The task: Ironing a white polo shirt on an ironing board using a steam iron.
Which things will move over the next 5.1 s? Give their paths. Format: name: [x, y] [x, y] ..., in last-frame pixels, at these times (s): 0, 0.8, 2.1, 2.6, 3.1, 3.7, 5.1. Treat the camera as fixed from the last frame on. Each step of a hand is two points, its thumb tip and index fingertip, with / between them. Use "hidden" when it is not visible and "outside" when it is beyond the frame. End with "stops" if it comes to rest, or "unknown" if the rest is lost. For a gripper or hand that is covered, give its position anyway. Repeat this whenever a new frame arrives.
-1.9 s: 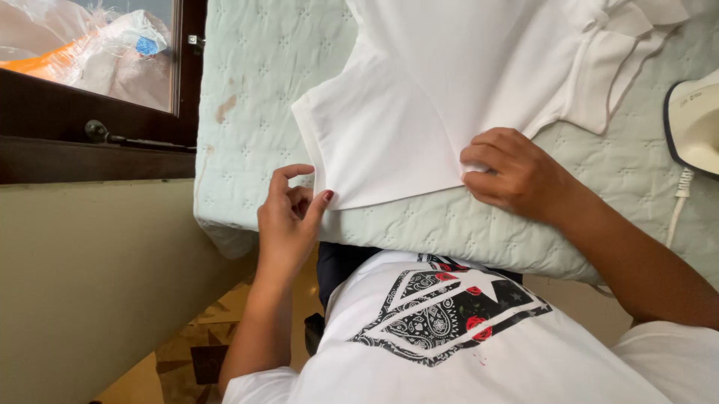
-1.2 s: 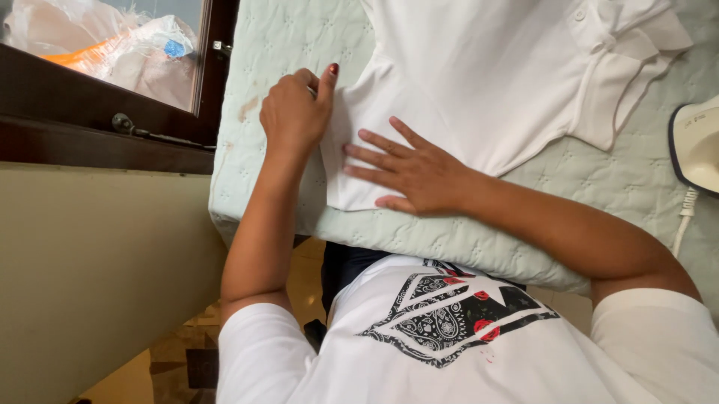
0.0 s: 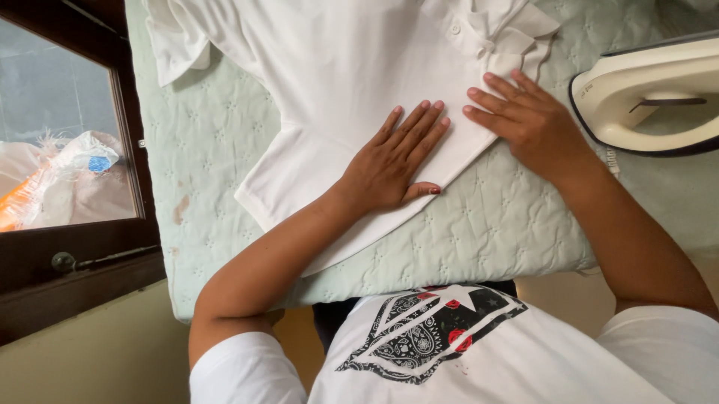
white polo shirt: [359, 95] [353, 94] [352, 90] [359, 95] [353, 107] [399, 155] [339, 102]
cream and purple steam iron: [654, 98] [654, 98] [654, 98] [654, 98] [526, 85] [311, 152] [322, 190]
left hand: [445, 192]/[448, 121] [350, 142]/[334, 96] [289, 103]/[251, 78] [267, 171]/[253, 175] [254, 185]/[249, 188] [232, 172]/[235, 188] [247, 164]/[239, 189]
right hand: [509, 108]/[467, 110] [396, 133]/[388, 81] [395, 134]/[396, 81] [671, 133]/outside [590, 84]/[608, 53] [308, 146]/[349, 104] [343, 197]/[384, 160]

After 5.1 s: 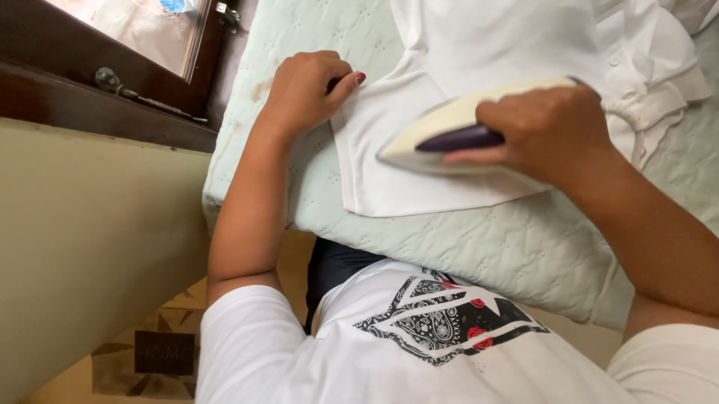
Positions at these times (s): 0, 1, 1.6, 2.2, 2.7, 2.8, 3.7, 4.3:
white polo shirt: [483, 62] [481, 64] [473, 64] [473, 63] [480, 56] [480, 60] [480, 50] [485, 47]
cream and purple steam iron: [477, 129] [548, 152] [563, 129] [614, 124] [593, 137] [603, 117] [575, 124] [573, 151]
left hand: [356, 77]/[333, 98] [368, 89]/[342, 96] stops
right hand: [442, 154]/[505, 137] [545, 132]/[572, 123] [566, 116]/[541, 135] [647, 96]/[599, 103] [613, 119]/[569, 125] [632, 87]/[586, 98] [586, 100]/[549, 109] [571, 131]/[543, 146]

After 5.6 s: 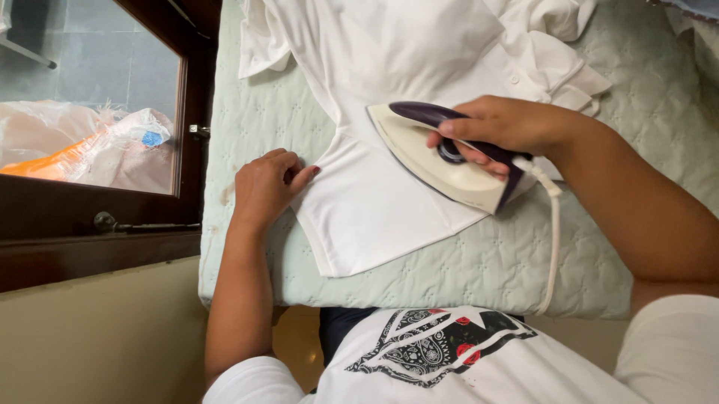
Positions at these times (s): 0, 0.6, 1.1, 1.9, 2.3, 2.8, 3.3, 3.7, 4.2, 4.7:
white polo shirt: [399, 90] [405, 51] [407, 74] [400, 113] [399, 111] [401, 113] [402, 47] [399, 67] [409, 120] [416, 107]
cream and purple steam iron: [447, 155] [395, 125] [412, 144] [504, 145] [493, 144] [478, 191] [368, 124] [389, 140] [483, 212] [364, 192]
left hand: [313, 169]/[293, 181] [313, 170]/[294, 181] [310, 170]/[292, 183] [309, 170]/[294, 182] [312, 169]/[293, 183] [317, 181]/[287, 189] [308, 191]/[283, 193] [305, 192]/[284, 195] [300, 182]/[286, 191] [275, 167]/[269, 185]
right hand: [441, 132]/[432, 151] [374, 94]/[369, 117] [400, 114]/[393, 136] [523, 103]/[507, 125] [508, 101]/[491, 123] [483, 173]/[470, 190] [344, 90]/[350, 113] [372, 109]/[375, 133] [496, 202]/[520, 225] [353, 177]/[368, 191]

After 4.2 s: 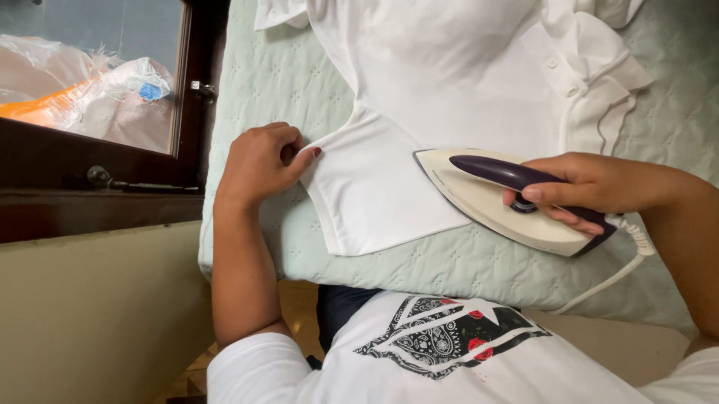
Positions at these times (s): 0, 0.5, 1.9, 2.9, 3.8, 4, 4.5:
white polo shirt: [438, 95] [447, 82] [434, 75] [440, 96] [503, 83] [489, 98] [508, 93]
cream and purple steam iron: [517, 200] [392, 168] [532, 190] outside outside stops
left hand: [314, 151]/[298, 160] [288, 132]/[279, 151] [307, 148]/[296, 158] [357, 146]/[345, 141] [494, 237]/[480, 231] [509, 242]/[532, 253] [540, 162]/[544, 160]
right hand: [526, 191]/[548, 217] [379, 150]/[393, 167] [522, 193]/[527, 178] outside [651, 293]/[605, 283] [561, 250]/[510, 256] [598, 223]/[628, 175]

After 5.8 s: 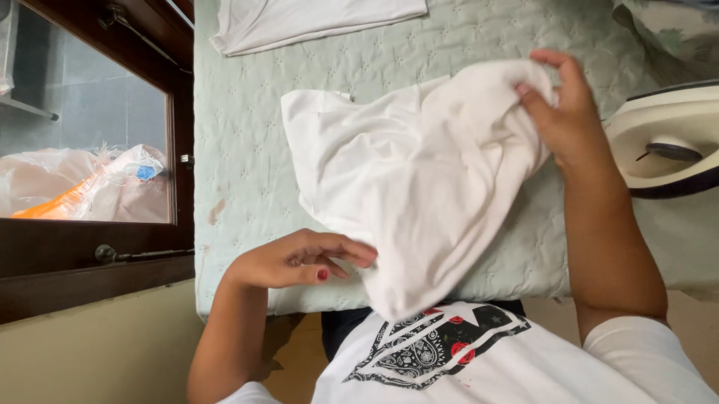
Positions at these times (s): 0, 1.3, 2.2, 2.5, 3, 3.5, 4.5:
white polo shirt: [416, 180] [429, 182] [375, 127] [380, 129] [375, 113] [377, 116] [375, 108]
left hand: [331, 274]/[372, 256] [360, 168]/[364, 157] [234, 76]/[223, 63] [273, 120]/[278, 131] [198, 71]/[202, 74] [204, 92]/[214, 100] [293, 175]/[277, 161]
right hand: [518, 88]/[530, 57] [465, 136]/[469, 113] [508, 40]/[508, 9] [492, 91]/[499, 114] [582, 8]/[576, 10] [537, 49]/[529, 51] [516, 71]/[513, 73]

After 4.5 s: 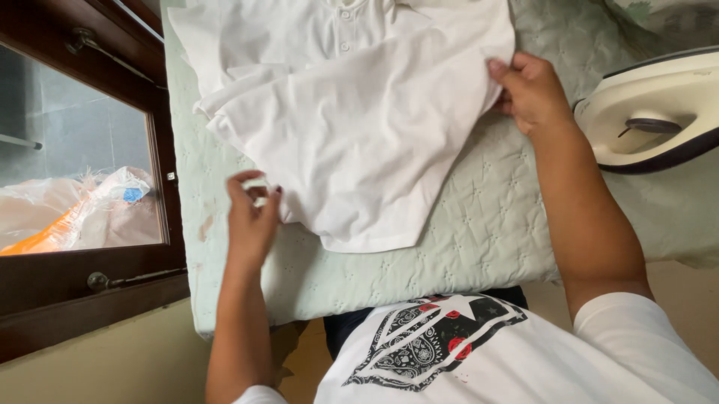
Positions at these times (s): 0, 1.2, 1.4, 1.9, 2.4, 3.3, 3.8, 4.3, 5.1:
white polo shirt: [354, 112] [371, 136] [369, 129] [370, 131] [382, 146] [376, 155] [371, 137] [369, 110] [383, 124]
left hand: [276, 189]/[259, 177] [285, 232]/[279, 205] [286, 237]/[290, 215] [230, 221]/[234, 204] [152, 258]/[159, 222] [194, 100]/[209, 137] [148, 51]/[164, 63] [193, 46]/[171, 38] [361, 217]/[360, 219]
right hand: [489, 62]/[487, 64] [519, 108]/[516, 121] [518, 138]/[517, 101] [518, 175]/[511, 162] [592, 179]/[616, 145] [518, 14]/[524, 44] unknown

